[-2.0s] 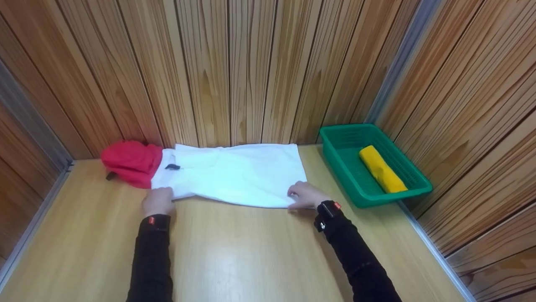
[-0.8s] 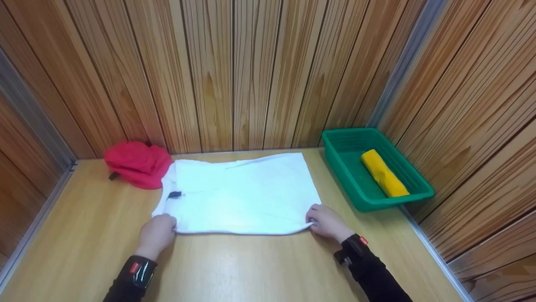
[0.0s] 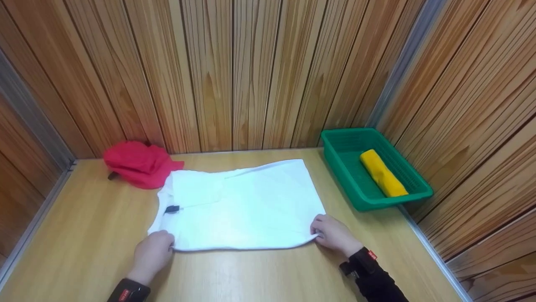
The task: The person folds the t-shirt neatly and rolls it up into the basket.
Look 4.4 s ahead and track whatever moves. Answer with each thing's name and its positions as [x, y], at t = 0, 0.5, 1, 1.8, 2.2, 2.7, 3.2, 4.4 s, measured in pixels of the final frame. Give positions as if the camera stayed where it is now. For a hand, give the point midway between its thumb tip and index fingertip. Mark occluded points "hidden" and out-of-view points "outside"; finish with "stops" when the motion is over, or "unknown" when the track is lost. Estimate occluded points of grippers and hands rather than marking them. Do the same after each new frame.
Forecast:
white t-shirt: [240, 209] [240, 211] [239, 213] [239, 213] [238, 213] [238, 213] [237, 216] [236, 226]
left hand: [172, 250] [174, 255] [187, 236] [186, 206] [191, 163] [203, 178] [204, 210] [195, 193]
right hand: [319, 236] [320, 238] [321, 239] [320, 239] [320, 239] [320, 239] [321, 244] [299, 186]

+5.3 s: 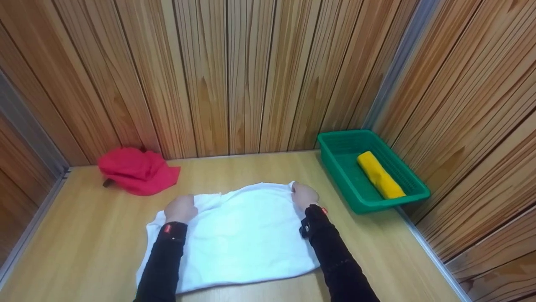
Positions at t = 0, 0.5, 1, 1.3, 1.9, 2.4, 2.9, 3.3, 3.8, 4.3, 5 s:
white t-shirt: [235, 237] [238, 219] [240, 213] [240, 212] [240, 212] [242, 211] [240, 194] [240, 191] [240, 191] [240, 192] [238, 207]
left hand: [198, 205] [181, 174] [186, 166] [186, 187] [192, 249] [197, 245] [196, 216] [195, 208] [190, 230] [188, 229] [181, 254]
right hand: [298, 192] [300, 170] [299, 164] [299, 174] [311, 225] [310, 231] [300, 216] [297, 211] [307, 219] [310, 217] [315, 242]

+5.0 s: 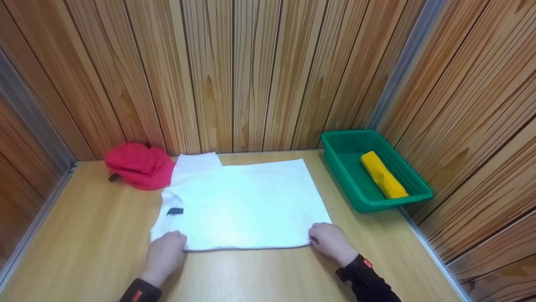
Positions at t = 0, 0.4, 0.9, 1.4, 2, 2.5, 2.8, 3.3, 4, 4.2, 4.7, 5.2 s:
white t-shirt: [241, 204] [242, 199] [245, 190] [245, 185] [244, 187] [243, 187] [242, 187] [243, 187] [243, 187] [242, 187] [242, 188] [241, 193]
left hand: [184, 249] [181, 236] [181, 205] [184, 183] [196, 177] [204, 207] [201, 210] [198, 208] [201, 212] [202, 212] [201, 213] [201, 224]
right hand: [317, 240] [318, 225] [317, 196] [314, 180] [311, 180] [311, 194] [303, 209] [303, 211] [304, 210] [304, 209] [305, 208] [306, 213]

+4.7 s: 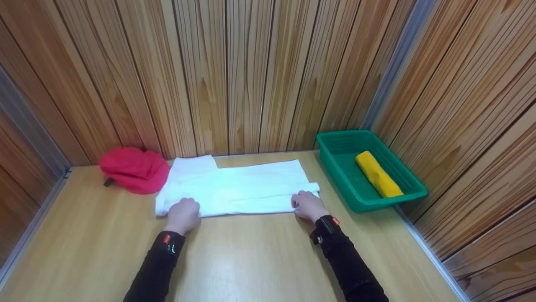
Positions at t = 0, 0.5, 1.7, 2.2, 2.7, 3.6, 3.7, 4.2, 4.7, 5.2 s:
white t-shirt: [238, 190] [237, 195] [237, 202] [236, 203] [236, 204] [236, 204] [236, 204] [237, 190] [238, 180] [237, 180]
left hand: [197, 216] [197, 226] [203, 210] [203, 210] [198, 236] [194, 235] [195, 234] [198, 214] [199, 201] [197, 201]
right hand: [301, 209] [302, 214] [302, 214] [306, 207] [312, 207] [309, 217] [308, 219] [304, 204] [303, 193] [302, 191]

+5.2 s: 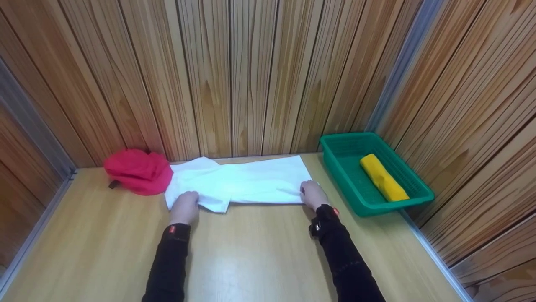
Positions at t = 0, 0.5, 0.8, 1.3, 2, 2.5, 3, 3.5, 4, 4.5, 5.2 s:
white t-shirt: [240, 183] [240, 186] [241, 187] [240, 196] [242, 211] [241, 211] [240, 208] [240, 206] [241, 203] stops
left hand: [200, 204] [192, 205] [187, 212] [169, 226] [176, 243] [174, 237] [176, 215] [181, 197] [188, 190] [193, 186] [192, 182]
right hand: [306, 194] [313, 193] [316, 199] [319, 217] [323, 234] [322, 228] [318, 210] [314, 203] stops

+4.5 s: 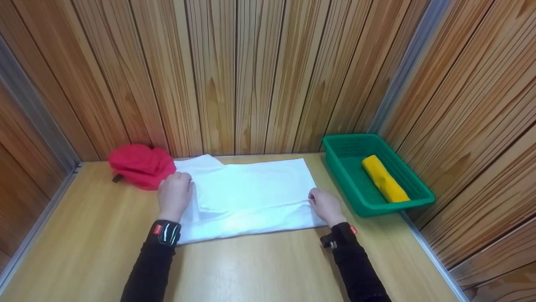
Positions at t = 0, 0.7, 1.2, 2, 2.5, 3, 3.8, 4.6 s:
white t-shirt: [243, 200] [242, 198] [242, 198] [242, 199] [243, 199] [243, 201] [242, 217] [242, 225]
left hand: [196, 182] [195, 178] [197, 181] [201, 207] [192, 230] [192, 234] [188, 249] [185, 258]
right hand: [314, 201] [314, 201] [316, 203] [313, 207] [317, 220] [316, 223] [321, 241] [322, 249]

